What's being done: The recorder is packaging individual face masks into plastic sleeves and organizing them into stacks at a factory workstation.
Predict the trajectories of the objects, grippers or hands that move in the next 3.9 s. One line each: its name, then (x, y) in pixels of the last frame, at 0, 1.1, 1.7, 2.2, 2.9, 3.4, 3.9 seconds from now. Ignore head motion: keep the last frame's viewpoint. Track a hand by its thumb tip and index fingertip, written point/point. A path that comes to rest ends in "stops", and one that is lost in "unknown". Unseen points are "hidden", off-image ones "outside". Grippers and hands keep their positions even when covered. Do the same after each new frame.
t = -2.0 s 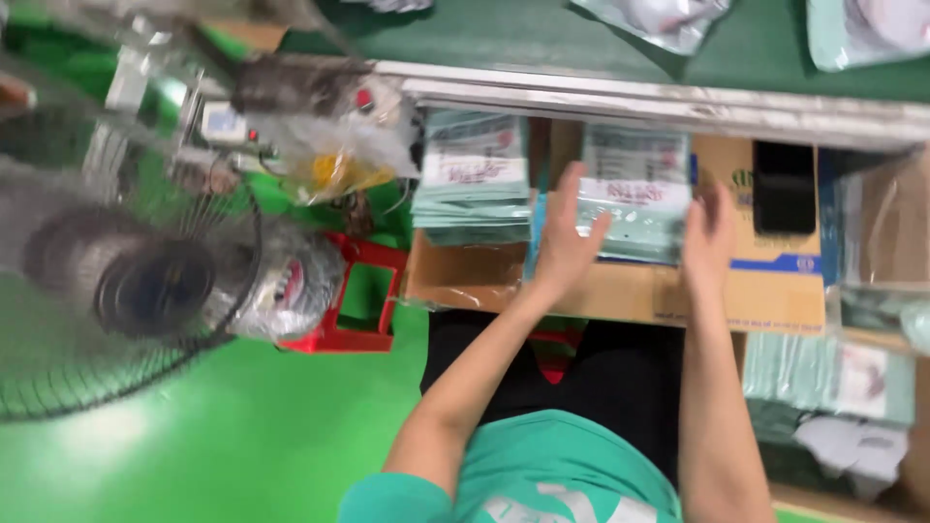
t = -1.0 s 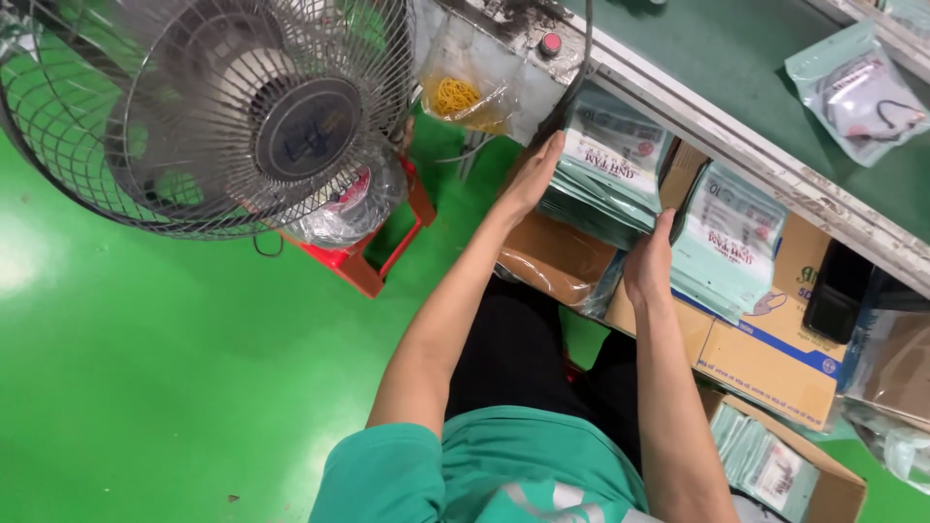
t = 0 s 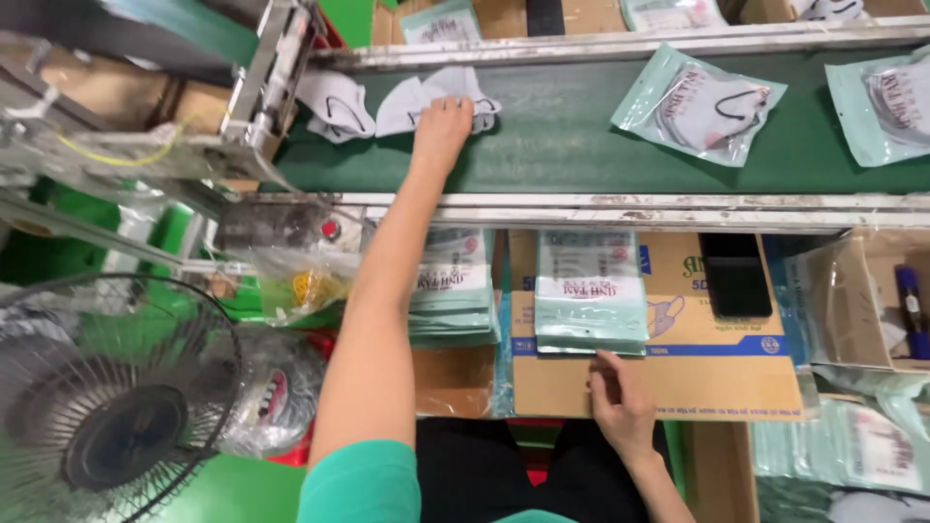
stack of white face masks: (440, 99) (608, 369) (614, 359) (694, 340) (648, 319) (596, 316) (628, 332)
mint green plastic sleeve: (589, 285) (589, 285) (589, 285) (585, 266) (624, 254) (561, 257) (615, 337)
left hand: (461, 121)/(464, 106) (598, 400)/(569, 311) (597, 374)/(582, 311) (582, 322)/(593, 310) (626, 353)/(625, 341) (577, 327)/(575, 320) (613, 343)/(624, 308)
right hand: (599, 372)/(606, 351) (595, 388)/(636, 318) (631, 379)/(632, 345) (719, 358)/(726, 340) (653, 327)/(668, 318) (625, 347)/(616, 333) (657, 362)/(670, 348)

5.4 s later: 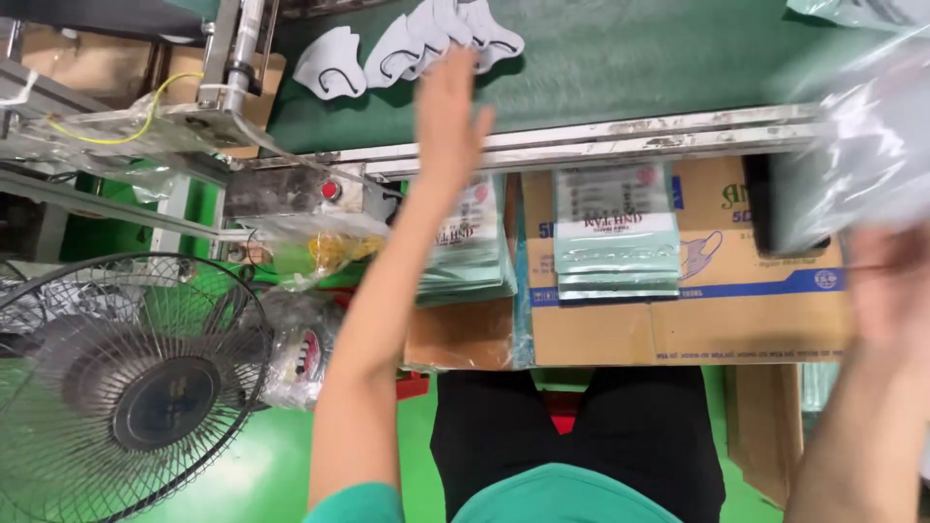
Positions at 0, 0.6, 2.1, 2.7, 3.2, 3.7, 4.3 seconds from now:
stack of white face masks: (448, 38) (641, 207) (713, 286) (662, 291) (656, 295) (616, 253) (631, 318)
mint green plastic sleeve: (615, 222) (615, 222) (607, 220) (609, 221) (636, 226) (604, 232) (633, 310)
left hand: (497, 112)/(485, 64) (621, 226)/(644, 208) (612, 259)/(622, 244) (616, 271)/(629, 254) (607, 285)/(565, 239) (620, 309)/(612, 290) (626, 329)/(635, 313)
right hand: (845, 224)/(841, 228) (712, 251)/(757, 191) (744, 305)/(748, 281) (678, 276)/(679, 254) (682, 279)/(694, 266) (643, 305)/(633, 293) (656, 320)/(664, 296)

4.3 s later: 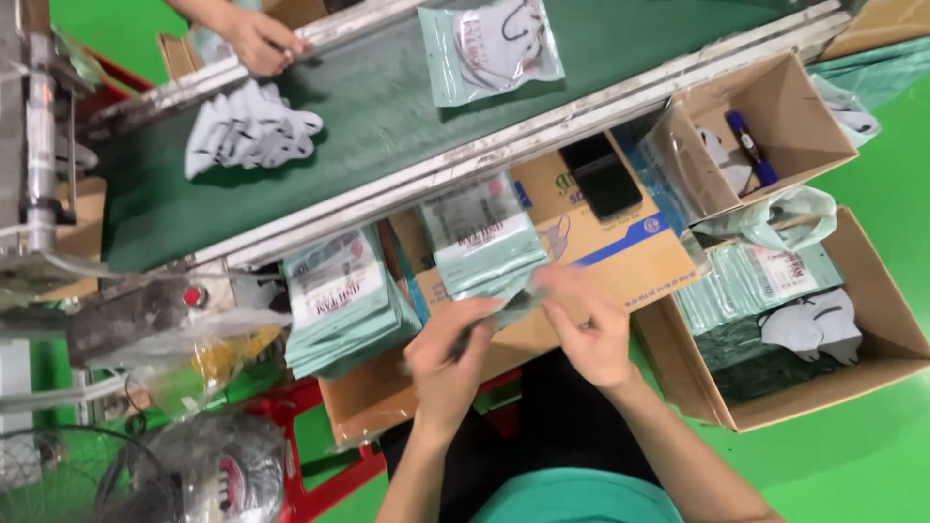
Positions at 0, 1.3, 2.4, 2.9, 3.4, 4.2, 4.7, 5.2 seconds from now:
stack of white face masks: (494, 317) (520, 352) (451, 394) (469, 390) (491, 385) hidden hidden hidden
mint green plastic sleeve: (501, 309) (524, 338) (486, 377) (519, 382) (491, 369) hidden hidden hidden
left hand: (508, 328)/(508, 311) (471, 340)/(466, 336) (480, 407)/(465, 390) (488, 400)/(478, 386) (436, 360)/(443, 348) (458, 265)/(422, 248) (465, 262)/(424, 248) (289, 327)/(281, 313)
right hand: (533, 310)/(529, 287) (553, 306)/(553, 308) (554, 311)/(559, 312) (547, 352)/(546, 345) (545, 374)/(526, 338) (547, 218)/(551, 189) (525, 217)/(534, 184) (355, 283)/(346, 276)

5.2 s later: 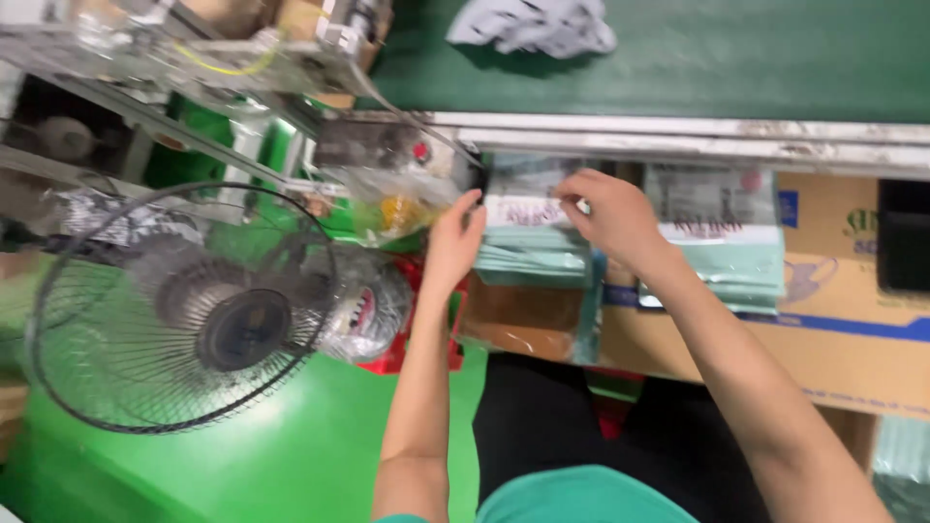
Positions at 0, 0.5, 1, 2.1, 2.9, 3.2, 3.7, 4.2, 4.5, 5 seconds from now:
bundle of mint green plastic sleeves: (535, 215) (543, 234) (483, 342) (526, 218) (543, 206) (548, 208) (549, 213) (549, 211) (557, 215) (557, 215)
stack of white face masks: (535, 25) (535, 25) (535, 25) (535, 25) (535, 25) (535, 25) (535, 25) (535, 25) outside (714, 64)
left hand: (481, 210)/(478, 194) (498, 214)/(488, 188) (424, 354)/(432, 329) (482, 203)/(490, 190) (500, 201)/(484, 190) (500, 203)/(486, 193) (491, 199)/(495, 190) (508, 198)/(497, 183) (574, 92)/(573, 10) (703, 117)/(740, 86)
right hand: (568, 201)/(563, 191) (554, 201)/(557, 199) (414, 191)/(414, 192) (694, 231)/(677, 227) (609, 204)/(619, 191) (593, 186)/(603, 174) (589, 198)/(610, 191) (596, 208)/(619, 192) (668, 242)/(679, 195) (845, 278)/(907, 226)

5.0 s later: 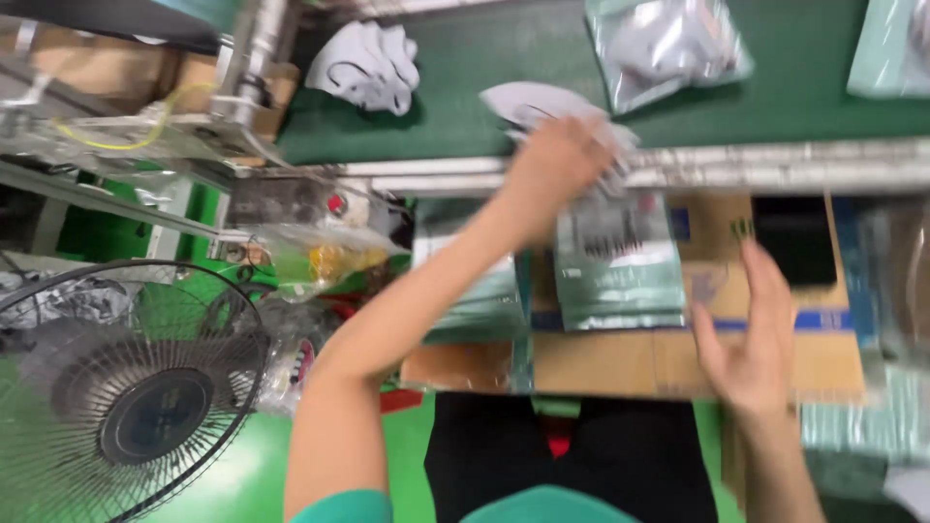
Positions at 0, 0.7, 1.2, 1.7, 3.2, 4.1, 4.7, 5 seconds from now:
stack of white face masks: (564, 128) (682, 349) (679, 344) (710, 299) (671, 326) (613, 356) (639, 393) (637, 382)
mint green plastic sleeve: (618, 259) (618, 259) (618, 259) (611, 239) (628, 271) (647, 354) (646, 381) (644, 365)
left hand: (576, 165)/(600, 138) (670, 382)/(647, 283) (663, 366)/(640, 289) (607, 283)/(619, 272) (648, 337)/(639, 305) (629, 366)/(638, 349) (605, 352)/(602, 350) (622, 340)/(618, 336)
right hand: (698, 304)/(730, 258) (665, 374)/(739, 296) (664, 381)/(725, 303) (770, 300)/(763, 281) (698, 315)/(774, 298) (694, 358)/(695, 342) (699, 352)/(697, 347) (660, 339)/(659, 326)

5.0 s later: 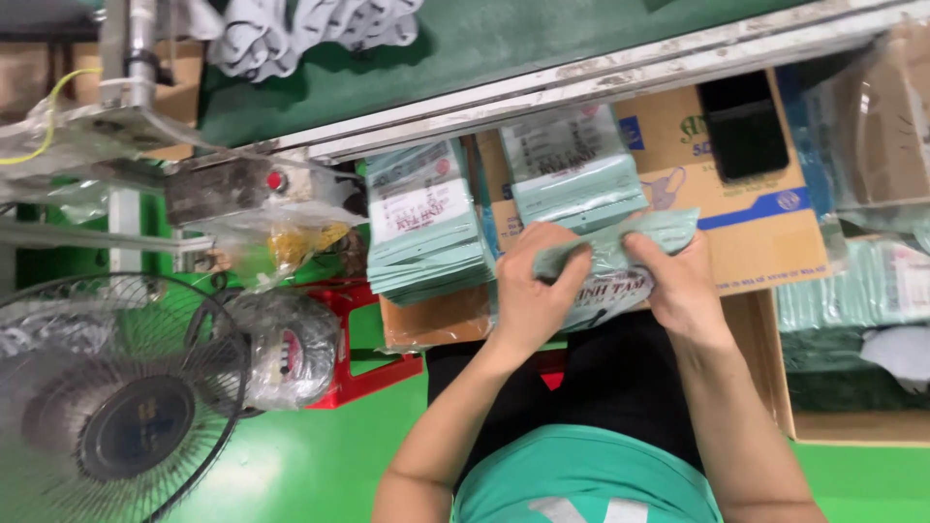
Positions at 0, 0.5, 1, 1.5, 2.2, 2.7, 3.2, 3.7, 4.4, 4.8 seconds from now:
stack of white face masks: (607, 288) outside outside hidden hidden hidden hidden hidden hidden hidden
mint green plastic sleeve: (610, 269) outside outside hidden hidden hidden hidden hidden hidden hidden
stack of white face masks: (357, 20) outside (746, 186) (685, 246) (702, 204) (621, 205) (651, 210) (592, 192) (606, 266) (670, 303)
mint green plastic sleeve: (570, 163) (570, 163) (570, 163) (570, 163) (561, 168) (558, 155) (634, 139) (566, 166) (637, 254) (671, 282)
left hand: (586, 249)/(582, 246) (493, 13)/outside (690, 211)/(714, 190) (680, 291)/(648, 188) (573, 203)/(576, 189) (576, 198)/(587, 178) (618, 246)/(607, 233) (588, 236)/(584, 222) (607, 274)/(608, 256) (578, 268)/(583, 261)
right hand: (627, 245)/(624, 232) (786, 118)/(766, 98) (723, 208)/(780, 148) (665, 274)/(732, 187) (733, 203)/(733, 180) (649, 183)/(668, 156) (662, 207)/(673, 196) (624, 253)/(611, 241) (667, 252)/(673, 240) (701, 239)/(701, 242)

